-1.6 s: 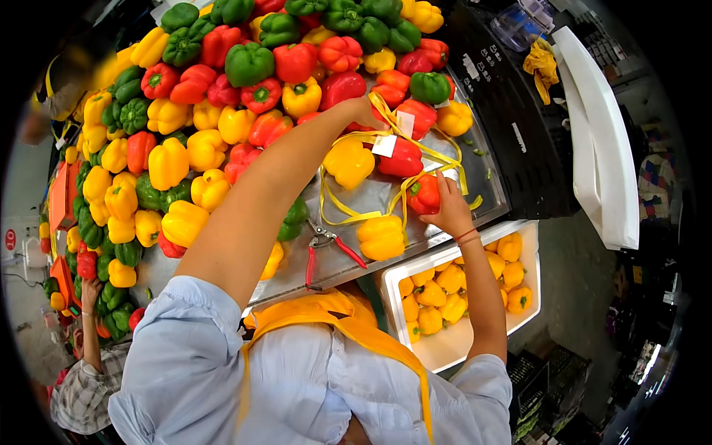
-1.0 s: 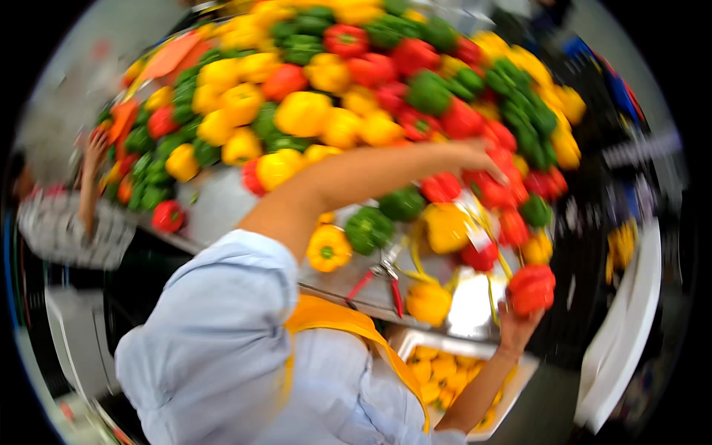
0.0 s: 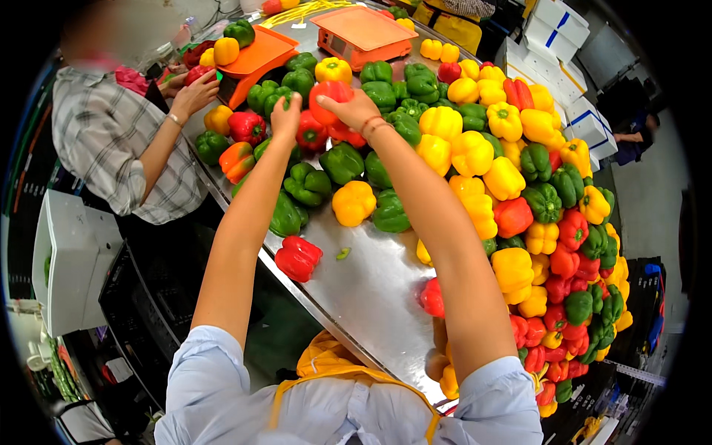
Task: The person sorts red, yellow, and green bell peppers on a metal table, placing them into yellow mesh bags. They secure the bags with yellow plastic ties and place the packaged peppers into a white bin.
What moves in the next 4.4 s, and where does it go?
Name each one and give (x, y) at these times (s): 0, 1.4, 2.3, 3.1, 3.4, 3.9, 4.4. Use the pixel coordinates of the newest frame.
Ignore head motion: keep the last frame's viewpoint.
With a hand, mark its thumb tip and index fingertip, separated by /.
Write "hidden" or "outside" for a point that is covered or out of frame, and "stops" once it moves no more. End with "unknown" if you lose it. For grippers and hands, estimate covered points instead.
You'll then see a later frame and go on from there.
red bell pepper: (330, 101) hidden (370, 147) hidden hidden hidden hidden
red bell pepper: hidden (531, 362) (528, 280) (324, 92) (313, 95) stops
red bell pepper: hidden (523, 399) (526, 358) (360, 90) (351, 93) stops
left hand: (298, 95)/(284, 96) (515, 356)/(537, 360) (519, 259)/(520, 251) (320, 98)/(311, 85) (307, 74)/(305, 67) (555, 352)/(565, 351) (542, 372)/(563, 362)
right hand: (319, 102)/(345, 96) (510, 403)/(541, 392) (543, 362)/(530, 343) (367, 101)/(372, 97) (430, 197)/(422, 184) (542, 393)/(551, 392) (533, 392)/(550, 391)

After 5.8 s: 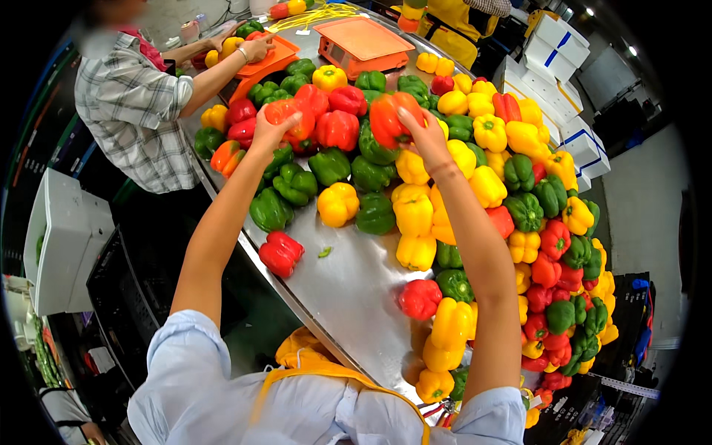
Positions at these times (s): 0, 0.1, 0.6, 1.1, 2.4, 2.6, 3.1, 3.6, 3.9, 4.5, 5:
red bell pepper: (395, 118) (382, 101) (365, 96) hidden hidden hidden hidden (246, 42) stops
red bell pepper: (289, 118) (291, 122) (293, 138) stops
large dark red bell pepper: (537, 359) (537, 359) (537, 359) (537, 359) (533, 380) (547, 389) (548, 391) (585, 368) (544, 264) (311, 86) (264, 120)
dark red bell pepper: (554, 377) (554, 377) (554, 377) (554, 377) (553, 383) (556, 391) (559, 401) (607, 372) (589, 243) (385, 87) (376, 87)
orange-red bell pepper: (545, 403) (545, 403) (545, 403) (545, 403) (545, 403) (545, 403) (543, 407) (579, 393) (564, 314) (342, 110) (312, 195)
left hand: (301, 112)/(283, 104) (296, 124)/(273, 106) (285, 128)/(279, 114) (519, 335)/(525, 330) (537, 385)/(544, 364) (557, 384)/(552, 384) (559, 383)/(553, 388) (595, 368)/(599, 348) (551, 244)/(548, 234) (302, 66)/(310, 74) (343, 165)/(335, 134)
right hand: (401, 110)/(408, 108) (376, 93)/(398, 81) (372, 116)/(381, 107) (534, 368)/(533, 360) (545, 387)/(561, 388) (550, 392)/(562, 396) (559, 403)/(559, 400) (600, 384)/(604, 371) (588, 266)/(588, 247) (379, 83)/(388, 92) (360, 96)/(397, 82)

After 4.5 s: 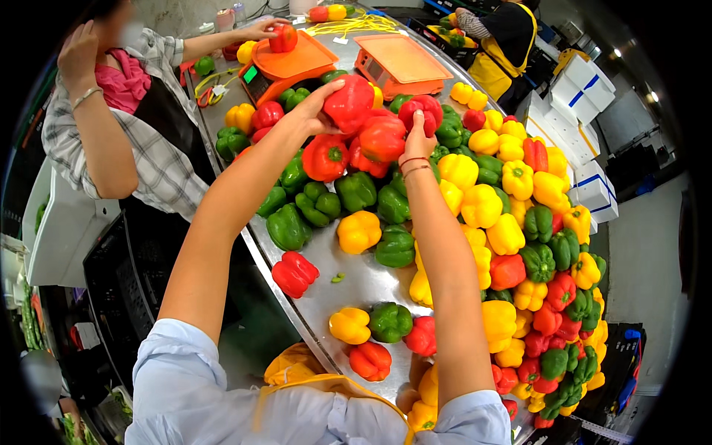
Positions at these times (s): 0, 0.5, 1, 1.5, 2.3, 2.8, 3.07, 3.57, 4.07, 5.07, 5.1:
large dark red bell pepper: (349, 103) (295, 129) stops
dark red bell pepper: (421, 113) (411, 112) (427, 129) (430, 137) stops
orange-red bell pepper: (382, 137) (340, 225) (340, 225) (344, 175) (347, 121) stops
yellow bell pepper: (451, 362) (451, 362) (451, 362) (451, 362) (451, 362) (452, 353) (451, 351) (417, 387) (374, 248) (367, 94) (369, 94)
yellow bell pepper: (440, 385) (440, 385) (440, 385) (440, 385) (440, 385) (440, 385) (440, 381) (451, 380) (432, 299) (410, 133) (413, 134)
left hand: (344, 80)/(349, 89) (372, 195)/(370, 161) (354, 200)/(349, 202) (358, 131)/(351, 137) (382, 142)/(391, 133) (457, 362)/(472, 322) (459, 357)/(464, 326) (417, 373)/(434, 379) (355, 226)/(378, 229) (372, 88)/(357, 68) (373, 84)/(358, 65)
right hand: (417, 110)/(423, 120) (395, 120)/(436, 112) (411, 128)/(437, 117) (335, 198)/(367, 147) (508, 363)/(496, 361) (426, 429)/(454, 416) (424, 389)/(465, 380) (450, 384)/(460, 369) (448, 310)/(447, 288) (410, 146)/(439, 119) (415, 147)/(444, 121)

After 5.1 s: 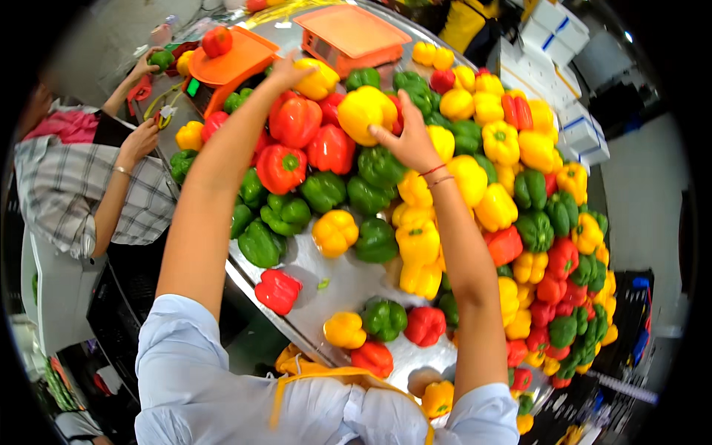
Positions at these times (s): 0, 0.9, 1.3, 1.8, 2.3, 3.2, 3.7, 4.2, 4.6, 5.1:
yellow bell pepper: hidden (481, 333) (478, 337) (407, 270) (326, 188) (315, 197) stops
yellow bell pepper: (438, 398) (437, 393) (439, 393) (462, 331) (363, 198) (365, 208) stops
large yellow bell pepper: (507, 298) (507, 298) (507, 298) (507, 298) (507, 298) (501, 285) (521, 281) (362, 139) (367, 151) (352, 152)
left hand: (316, 67)/(297, 50) (458, 349)/(488, 334) (470, 347)/(487, 334) (414, 276)/(401, 224) (331, 205)/(338, 170) (499, 305)/(519, 267) (512, 307)/(532, 276) (374, 156)/(354, 111) (384, 187)/(391, 178) (426, 443)/(434, 436)
right hand: (372, 131)/(400, 92) (424, 404)/(447, 383) (433, 398)/(454, 383) (480, 341)/(483, 316) (347, 210)/(366, 171) (487, 362)/(488, 356) (479, 371)/(481, 361) (463, 355)/(467, 345) (430, 415)/(417, 416) (493, 420)/(492, 418)

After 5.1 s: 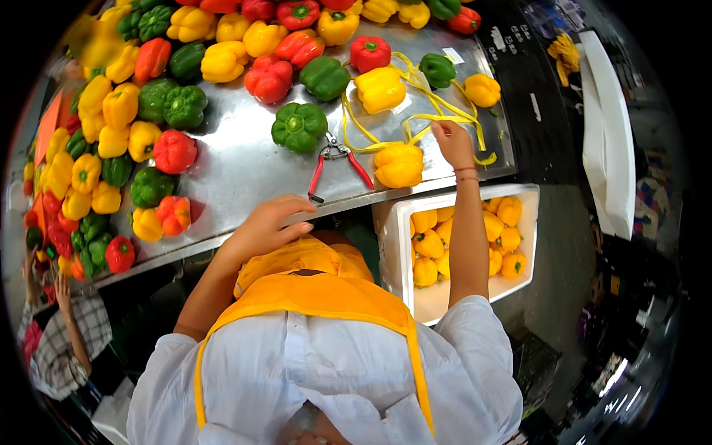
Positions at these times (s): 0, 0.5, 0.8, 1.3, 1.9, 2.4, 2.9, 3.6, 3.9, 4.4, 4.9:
yellow mesh bag: (443, 119) (450, 118) (273, 222) (199, 288) (190, 266) (173, 269) (165, 275) (154, 268) (151, 276) (143, 286) (140, 279)
left hand: (305, 227)/(311, 211) (330, 200)/(337, 193) (218, 182)/(252, 152) (196, 291)/(208, 285) (184, 283)/(190, 280) (163, 274)/(165, 261) (160, 266)/(164, 267) (129, 266)/(138, 264) (126, 265)/(137, 268) (109, 300)/(119, 293) (134, 287)/(142, 279)
right hand: (431, 127)/(434, 129) (457, 93)/(447, 94) (300, 249)/(301, 247) (254, 252)/(257, 249) (201, 250)/(195, 243) (164, 253)/(171, 254) (160, 270)/(153, 267) (142, 252)/(144, 256) (157, 279)/(155, 276) (131, 250)/(133, 254) (116, 229)/(116, 240)

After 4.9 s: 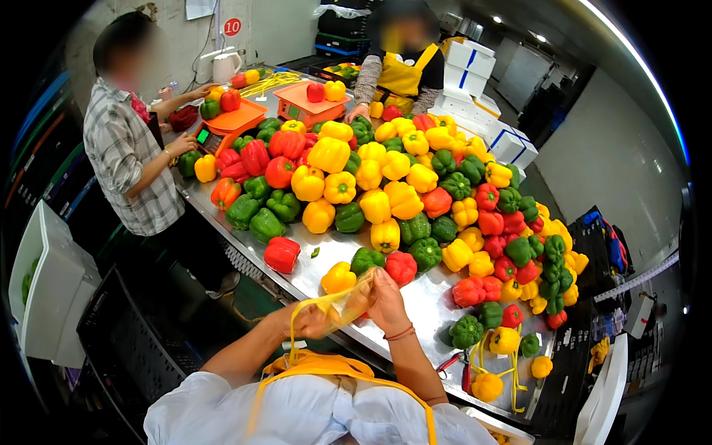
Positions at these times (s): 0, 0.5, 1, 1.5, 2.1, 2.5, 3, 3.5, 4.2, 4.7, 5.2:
yellow mesh bag: (337, 306) (348, 301) (336, 298) (343, 301) (339, 305) (351, 308) (353, 286) (354, 300) (358, 314) (340, 295) (341, 282)
left hand: (328, 303)/(337, 308) (324, 283)/(324, 298) (313, 244)/(320, 254) (315, 258)/(324, 263) (300, 273)/(313, 279) (332, 291)/(344, 307) (321, 255)/(333, 264) (327, 257)/(336, 265) (340, 297)/(349, 305) (340, 263)/(339, 273) (348, 256)/(346, 263)
right hand: (379, 269)/(369, 272) (394, 270)/(384, 274) (352, 293)/(340, 298) (367, 288)/(357, 294) (372, 287)/(360, 290) (384, 269)/(377, 267) (384, 271)/(374, 272) (378, 287)/(363, 292) (385, 288)/(378, 292) (359, 298)/(354, 300) (358, 289)/(353, 290)

